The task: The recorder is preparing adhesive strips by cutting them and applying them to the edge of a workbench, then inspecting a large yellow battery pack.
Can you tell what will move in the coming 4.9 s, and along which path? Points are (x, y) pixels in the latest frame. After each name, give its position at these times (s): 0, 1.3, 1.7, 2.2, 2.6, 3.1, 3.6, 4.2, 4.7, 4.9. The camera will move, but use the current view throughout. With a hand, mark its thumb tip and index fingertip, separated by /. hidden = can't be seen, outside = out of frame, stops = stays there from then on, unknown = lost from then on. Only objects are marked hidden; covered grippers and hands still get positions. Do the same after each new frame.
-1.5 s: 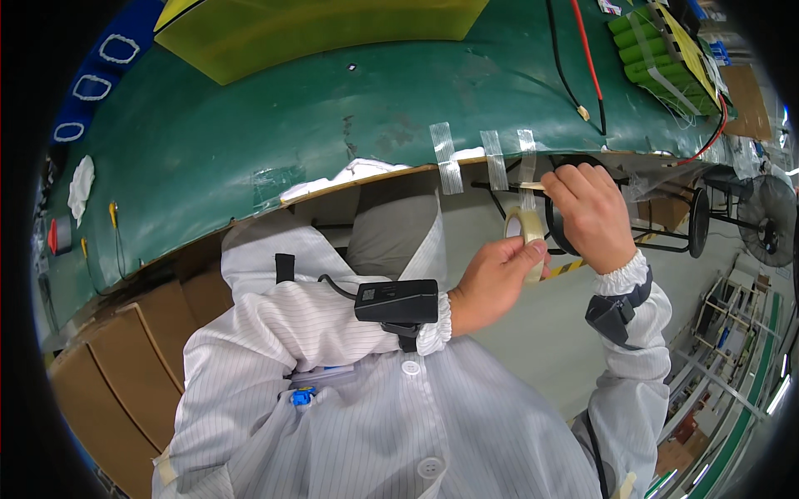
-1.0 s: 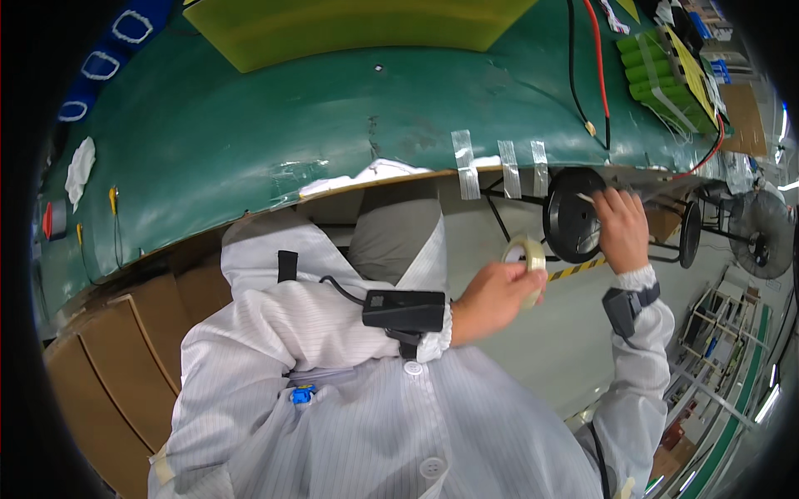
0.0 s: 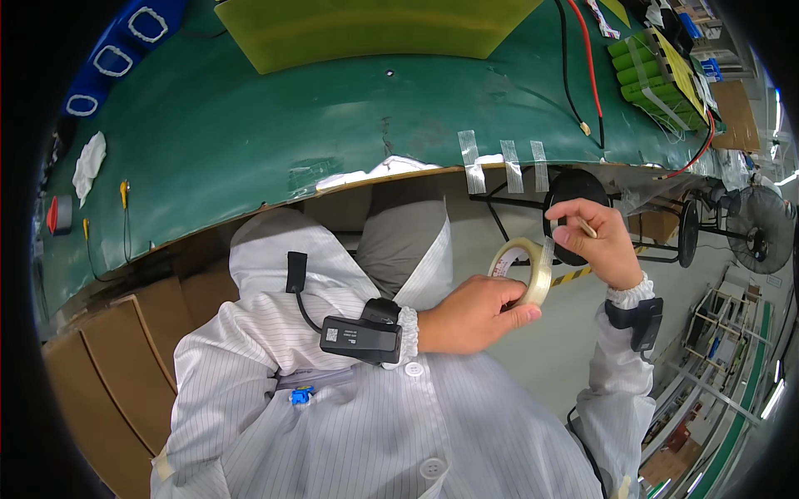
roll of clear filament tape: (521, 273) (488, 275) (484, 274) (453, 245) stops
small blade with tape-wrapped handle: (586, 227) (559, 234) (558, 236) (479, 125) (473, 125) (463, 109) (551, 147) (470, 202) stops
left hand: (539, 313)/(509, 317) (506, 324)/(482, 322) (499, 321)/(479, 317) (473, 260)/(477, 272) (476, 249)/(480, 259) (473, 247)/(479, 256) stops
right hand: (557, 235)/(558, 231) (524, 246)/(527, 242) (534, 240)/(529, 230) (465, 143)/(471, 132) (461, 141)/(470, 129) (449, 142)/(475, 107) (537, 163)/(546, 150) (493, 217)/(495, 197) stops

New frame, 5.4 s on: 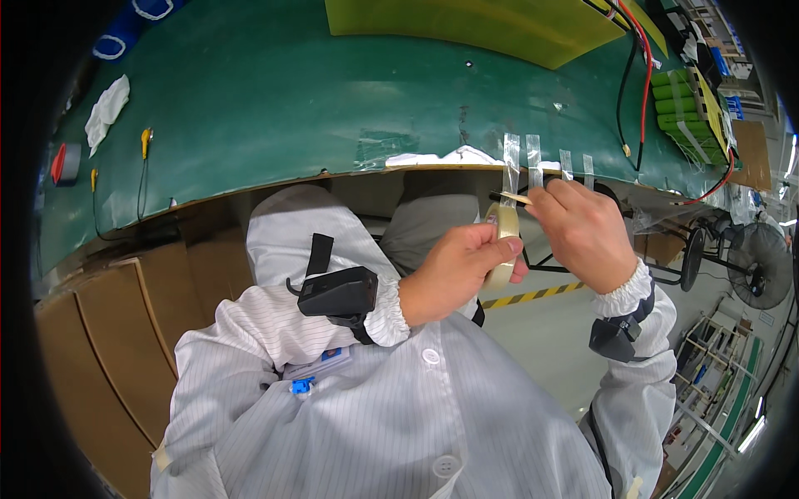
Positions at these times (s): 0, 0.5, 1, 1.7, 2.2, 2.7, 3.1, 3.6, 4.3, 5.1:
roll of clear filament tape: (502, 241) (504, 259) (438, 251) (408, 250) (465, 262) (586, 255) (592, 242) stops
small blade with tape-wrapped handle: (516, 197) (524, 211) (534, 217) (459, 195) (513, 239) (629, 194) (610, 151) (605, 149) (615, 148) (652, 185)
left hand: (518, 241)/(522, 254) (518, 265)/(521, 278) (449, 284)/(453, 279) (428, 299)/(417, 291) (470, 312)/(471, 295) (599, 264)/(590, 273) (608, 255)/(607, 258) stops
right hand: (549, 218)/(546, 203) (554, 228)/(553, 219) (503, 221)/(509, 204) (429, 227)/(440, 226) (508, 247)/(507, 233) (627, 195)/(631, 188) (604, 165)/(607, 160) (597, 161)/(601, 155) (594, 165)/(611, 149) (644, 194)/(647, 181)

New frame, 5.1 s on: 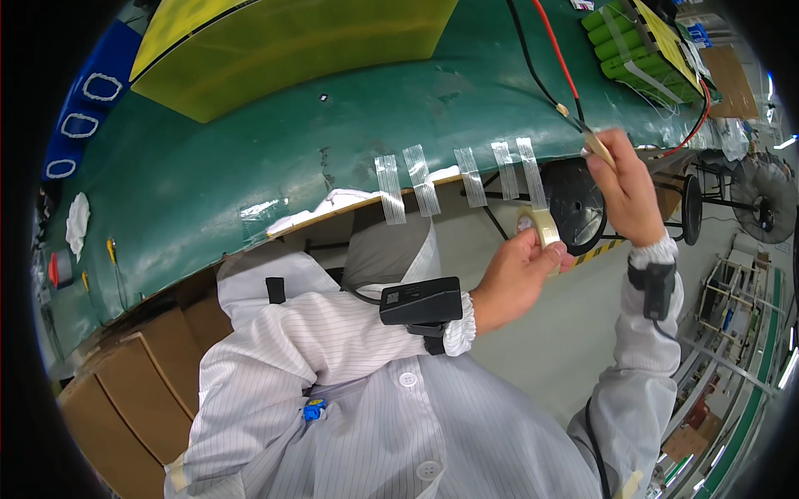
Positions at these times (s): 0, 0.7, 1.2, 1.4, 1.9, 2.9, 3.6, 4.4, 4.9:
roll of clear filament tape: (538, 236) (539, 237) (536, 236) (538, 238) (545, 270) (559, 232) stops
small blade with tape-wrapped handle: (598, 148) (558, 190) (546, 189) (538, 191) (571, 196) (580, 159) (558, 130) (577, 132) (577, 188)
left hand: (562, 246)/(565, 247) (561, 244)/(564, 247) (557, 245)/(561, 248) (556, 246)/(562, 248) (562, 289)/(561, 289) (584, 251)/(583, 254) (579, 218)/(582, 232) (579, 224)/(581, 234) (581, 225)/(582, 232)
right hand: (591, 163)/(591, 146) (581, 196)/(574, 183) (580, 198)/(565, 182) (569, 207)/(560, 188) (591, 208)/(587, 199) (569, 170)/(571, 165) (546, 141)/(550, 136) (566, 142)/(583, 144) (597, 193)/(593, 181)

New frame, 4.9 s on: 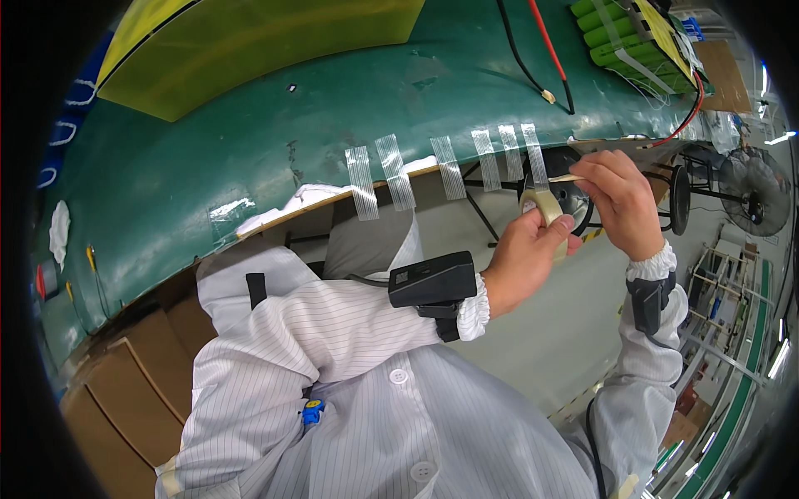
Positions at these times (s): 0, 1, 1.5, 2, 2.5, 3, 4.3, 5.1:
roll of clear filament tape: (543, 218) (543, 220) (546, 254) (515, 268) (489, 282) (460, 289) (441, 295) (442, 304)
small blade with tape-wrapped handle: (564, 178) (548, 179) (571, 182) (605, 223) (558, 244) (539, 256) (519, 259) (518, 252)
left hand: (568, 217)/(568, 223) (562, 217)/(565, 227) (567, 255)/(566, 261) (533, 290)/(528, 289) (506, 321)/(490, 316) (477, 334)/(465, 324) (460, 339)/(442, 328) (455, 354)/(443, 339)
right hand: (585, 184)/(581, 171) (585, 190)/(567, 172) (597, 193)/(590, 177) (585, 219)/(586, 212) (525, 255)/(518, 252) (498, 278)/(498, 268) (481, 282)/(490, 279) (477, 270)/(489, 270)

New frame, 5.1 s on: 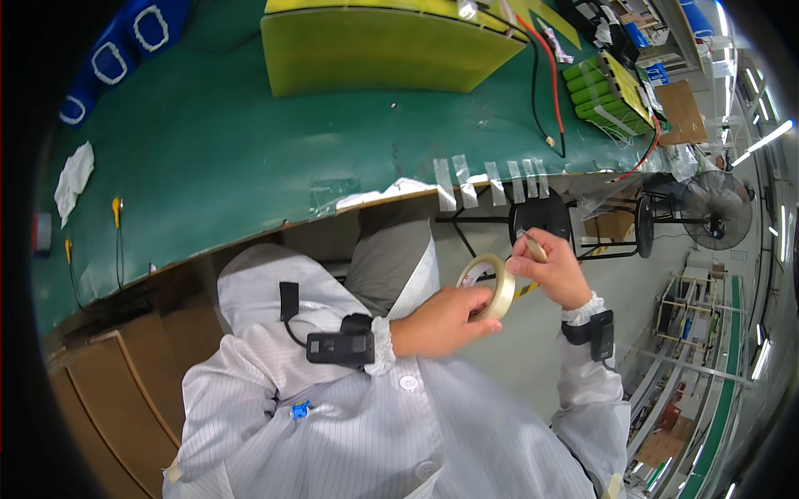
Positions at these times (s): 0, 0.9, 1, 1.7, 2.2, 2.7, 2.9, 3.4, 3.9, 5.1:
roll of clear filament tape: (486, 287) (492, 273) (455, 274) (256, 296) (231, 186) (584, 64) (539, 67) stops
small blade with tape-wrapped handle: (536, 248) (546, 261) (526, 256) (311, 246) (305, 197) (594, 75) (523, 71) (540, 60) stops
large yellow battery pack: (391, 40) (391, 40) (391, 40) (391, 40) (391, 40) (391, 40) (391, 40) (396, 20) stops
left hand: (498, 327)/(485, 319) (487, 332)/(485, 311) (461, 336)/(452, 316) (277, 345)/(279, 325) (275, 279)/(259, 238) (258, 148)/(252, 123) (250, 108)/(232, 65) (274, 92)/(259, 70) (302, 66)/(273, 13) (296, 61)/(312, 14)
right hand: (509, 261)/(515, 263) (521, 269)/(508, 271) (493, 264)/(494, 270) (272, 276)/(269, 253) (241, 240)/(244, 218) (572, 65)/(573, 73) (526, 79)/(536, 78) (489, 106)/(501, 93) (480, 67)/(506, 46) (479, 69)/(512, 40)

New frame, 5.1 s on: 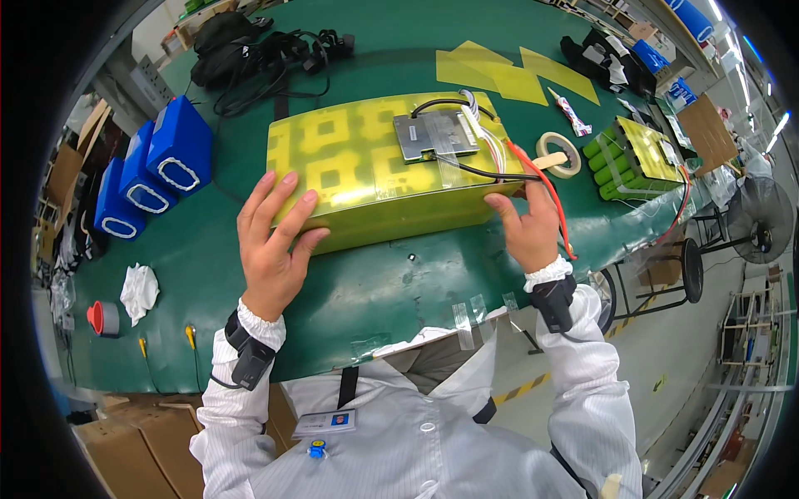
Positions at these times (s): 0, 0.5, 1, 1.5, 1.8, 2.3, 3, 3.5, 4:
left hand: (315, 231)/(312, 195) (316, 230)/(312, 196) (311, 223)/(313, 201) (321, 226)/(315, 206) (325, 230)/(304, 204) (315, 211)/(296, 191) (301, 236)/(285, 219) (303, 239)/(296, 219) (295, 246)/(291, 216)
right hand: (485, 199)/(515, 153) (506, 190)/(513, 167) (516, 187)/(519, 171) (522, 186)/(526, 173) (527, 188)/(530, 177) (530, 169)/(532, 162) (508, 198)/(518, 176) (525, 199)/(536, 191) (537, 192)/(538, 180)

